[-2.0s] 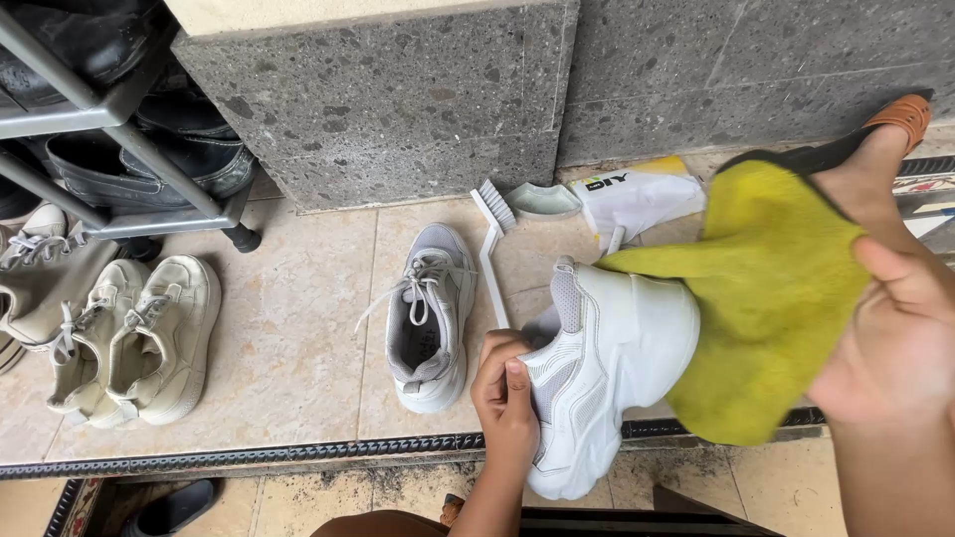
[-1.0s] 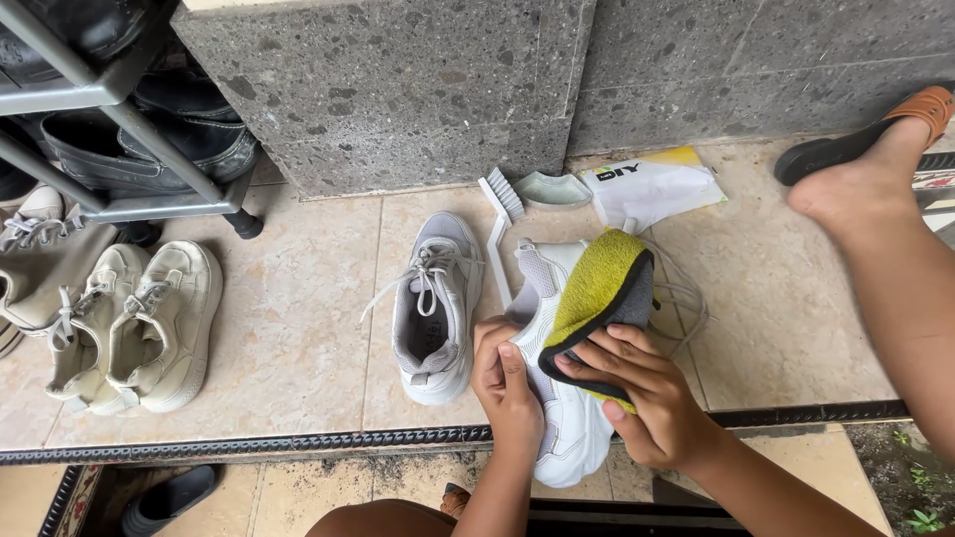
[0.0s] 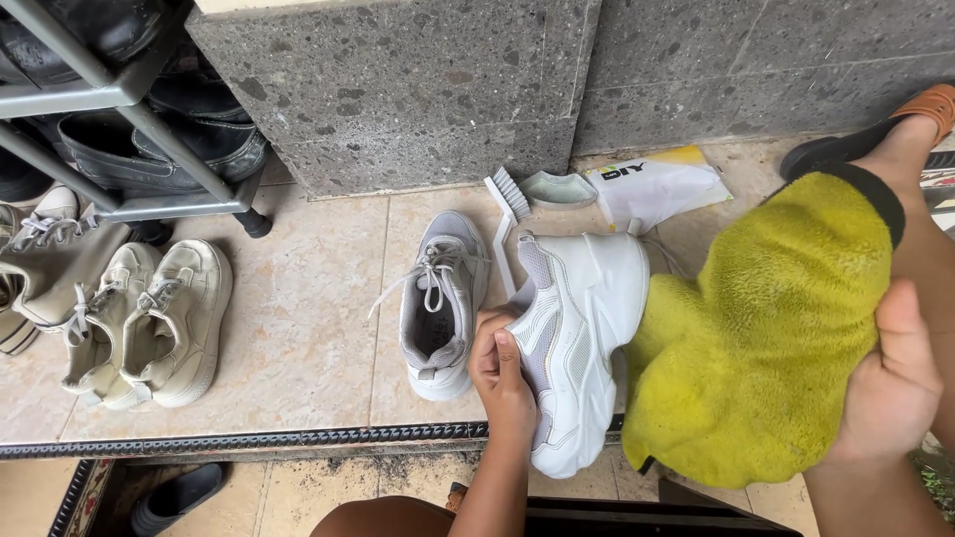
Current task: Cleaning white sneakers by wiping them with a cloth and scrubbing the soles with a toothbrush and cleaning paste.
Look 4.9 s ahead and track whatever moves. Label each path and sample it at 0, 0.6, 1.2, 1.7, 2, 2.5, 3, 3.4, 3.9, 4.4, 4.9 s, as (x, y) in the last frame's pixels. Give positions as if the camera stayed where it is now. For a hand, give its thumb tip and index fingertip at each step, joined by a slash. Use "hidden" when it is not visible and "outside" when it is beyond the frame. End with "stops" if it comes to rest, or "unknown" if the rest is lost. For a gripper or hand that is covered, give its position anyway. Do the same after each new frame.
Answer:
white sneaker without laces: (576, 343) (542, 344) (546, 339) (550, 340) (536, 307) (563, 322) (558, 338) (547, 336) (555, 336) (559, 338) (541, 341)
yellow-green and grey cloth: (768, 336) (595, 330) (628, 429) (662, 363) (593, 383) (627, 415) (676, 416) (629, 423) (698, 333) (756, 298) (707, 272)
left hand: (501, 330)/(524, 331) (481, 326)/(504, 333) (481, 318)/(503, 313) (487, 309)/(508, 301) (506, 307)/(520, 314) (535, 304)/(542, 304) (507, 318)/(497, 287) (511, 343)/(500, 300) (529, 366)/(505, 317) (598, 385)/(589, 344) (738, 317)/(699, 270)
right hand: (896, 291)/(831, 233) (591, 418)/(551, 392) (680, 396)/(633, 441) (679, 363)/(669, 306) (588, 395)/(579, 392) (639, 501)/(657, 488) (741, 381)/(739, 366) (625, 426)/(609, 382) (811, 276)/(794, 273) (807, 194)/(793, 191) (654, 286)/(663, 239)

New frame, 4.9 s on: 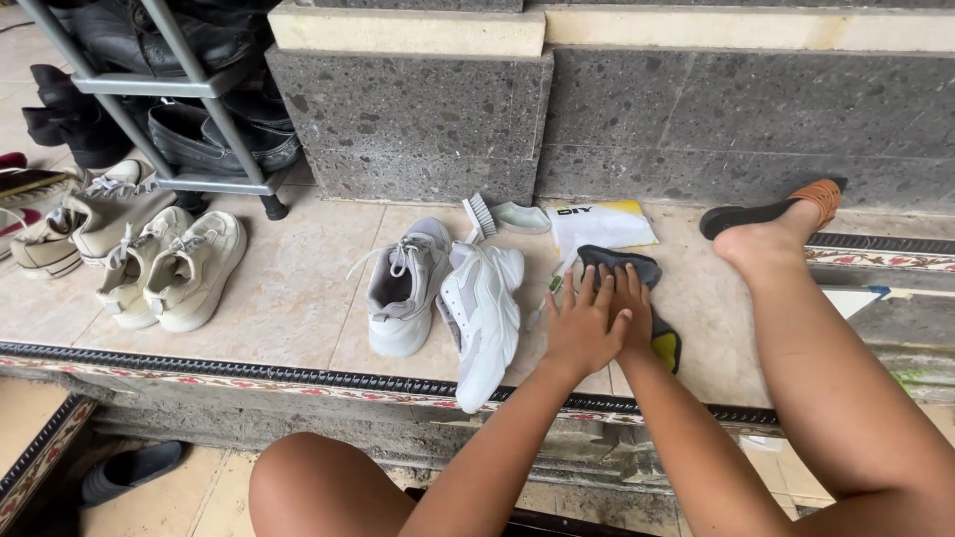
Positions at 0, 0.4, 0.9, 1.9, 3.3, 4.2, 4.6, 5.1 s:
green and white toothbrush: (558, 279) (558, 279) (558, 279) (558, 279) (558, 279) (611, 254) (584, 230) (572, 232)
left hand: (630, 312)/(611, 279) (631, 323)/(620, 282) (635, 324)/(608, 270) (626, 328)/(614, 275) (463, 324)/(453, 292) (472, 288)/(473, 281) (474, 279)/(477, 275) (472, 277)/(476, 274)
right hand: (593, 307)/(602, 268) (602, 306)/(610, 265) (599, 296)/(625, 253) (602, 297)/(609, 260) (563, 281)/(568, 280) (611, 245)/(628, 241) (584, 223)/(593, 229) (573, 231)/(579, 230)

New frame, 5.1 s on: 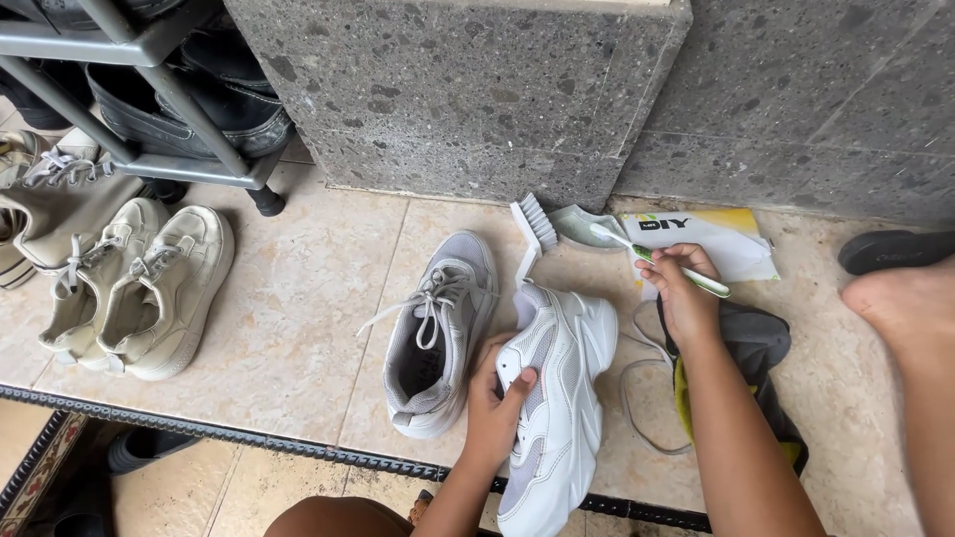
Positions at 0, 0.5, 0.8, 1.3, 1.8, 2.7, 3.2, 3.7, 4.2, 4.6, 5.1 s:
white sneaker without laces: (557, 403) (558, 403) (593, 383) (600, 406) (746, 413) (643, 372) (654, 372) (645, 359) stops
green and white toothbrush: (658, 260) (672, 257) (677, 253) (687, 253) (708, 247) (696, 273) (725, 300) (756, 317) (776, 326) (748, 329) (756, 340)
left hand: (530, 368)/(531, 339) (534, 364)/(534, 339) (593, 416)/(580, 401) (757, 449)/(697, 409) (814, 517)/(736, 479) (565, 291)/(584, 305) (651, 288)/(659, 243) (640, 286)/(633, 235) (607, 263)/(626, 231) (560, 240)/(599, 223) (546, 235)/(601, 213)
right hand: (657, 255)/(667, 256) (683, 254)/(692, 255) (689, 254)/(698, 252) (704, 253)/(703, 250) outside (731, 254)/(721, 254) (740, 262)/(721, 276) (767, 274)/(761, 301) (789, 279)/(777, 315) (740, 291)/(734, 285) (742, 311)/(732, 314)

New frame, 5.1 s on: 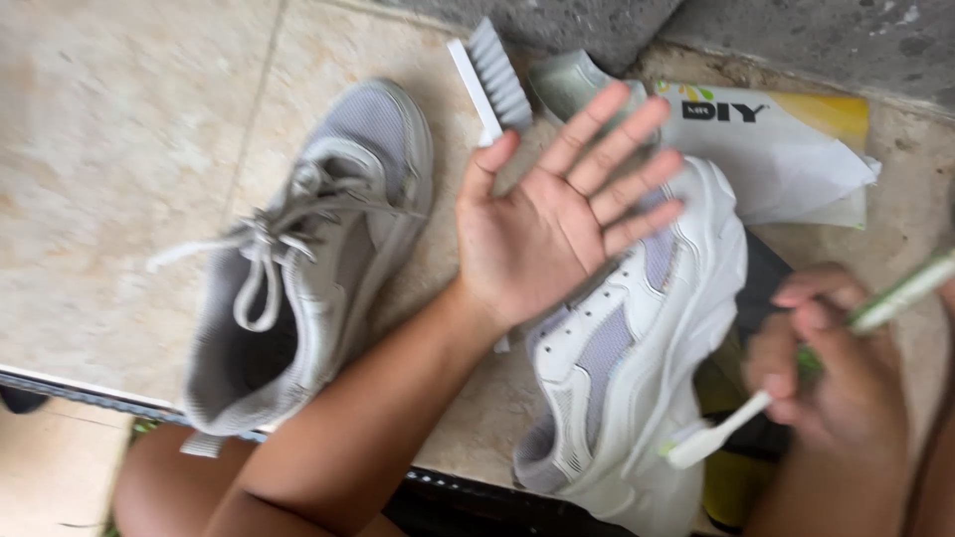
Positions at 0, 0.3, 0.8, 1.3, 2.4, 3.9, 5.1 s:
green and white toothbrush: (813, 361) (809, 350) (797, 349) (830, 342) (824, 338) (850, 328) (873, 341)
left hand: (513, 131)/(625, 88) (533, 139)/(640, 105) (539, 146)/(622, 113) (531, 144)/(607, 113) (583, 175)/(612, 171) (579, 173)/(604, 168) (578, 171)/(603, 166)
right hand: (810, 312)/(788, 307) (809, 303)/(785, 300) (787, 297)/(761, 293) (826, 280)/(810, 275) (828, 273)/(808, 259) (868, 266)/(851, 250) (939, 268)/(911, 261)

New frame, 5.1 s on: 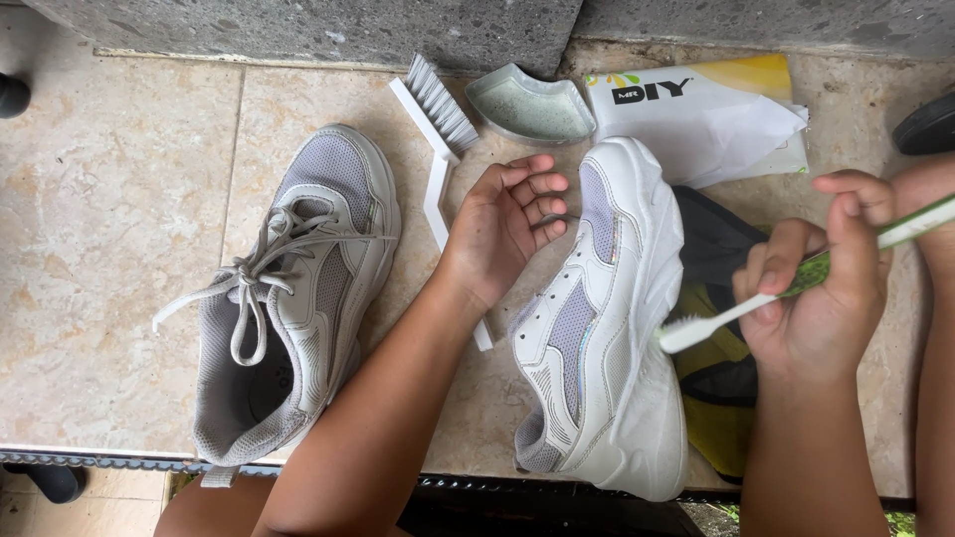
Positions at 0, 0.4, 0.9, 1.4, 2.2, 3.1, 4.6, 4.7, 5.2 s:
green and white toothbrush: (809, 273) (788, 266) (806, 256) (808, 254) (790, 247) (684, 144) (692, 147) (723, 138) (835, 148)
right hand: (847, 196)/(824, 194) (783, 203)/(757, 209) (821, 190)/(803, 184) (815, 192)/(805, 187) (837, 189)/(797, 185) (736, 157)/(704, 140) (756, 172)/(728, 150) (795, 179)/(768, 154) (922, 172)/(874, 162)

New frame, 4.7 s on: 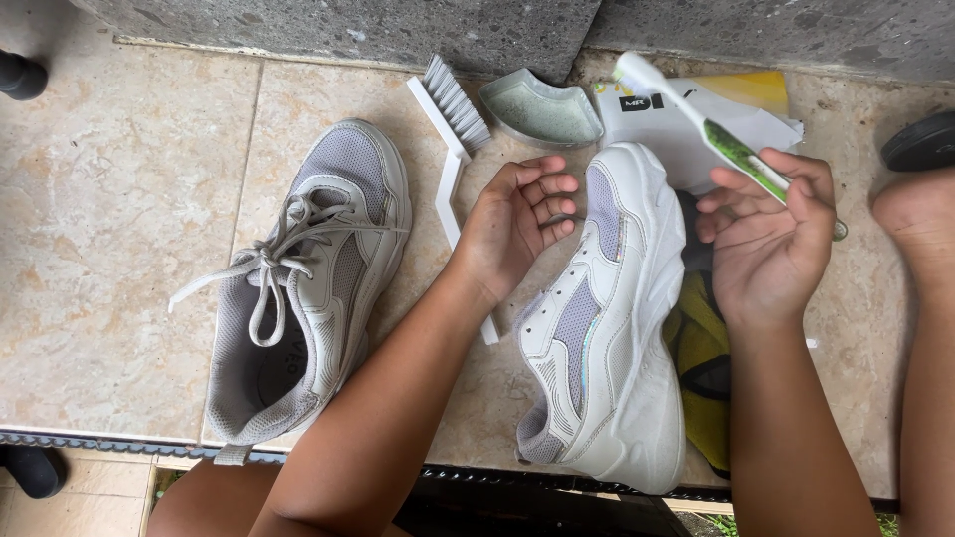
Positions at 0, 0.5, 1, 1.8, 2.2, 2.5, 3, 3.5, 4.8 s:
green and white toothbrush: (728, 146) (833, 160) (814, 262) (943, 250) (920, 225) (935, 223) (858, 212) (857, 202) (760, 291)
left hand: (538, 172)/(559, 164) (539, 170)/(566, 160) (516, 155)/(563, 127) (808, 472)/(787, 429) (809, 471)/(763, 475) outside/(780, 508) outside/(813, 482) (818, 528)/(775, 459) outside/(779, 464)
right hand: (796, 187)/(770, 163) (915, 185)/(870, 174) (942, 200)/(861, 242) outside outside outside (932, 188)/(904, 214) (927, 182)/(900, 207) (797, 278)/(762, 277)

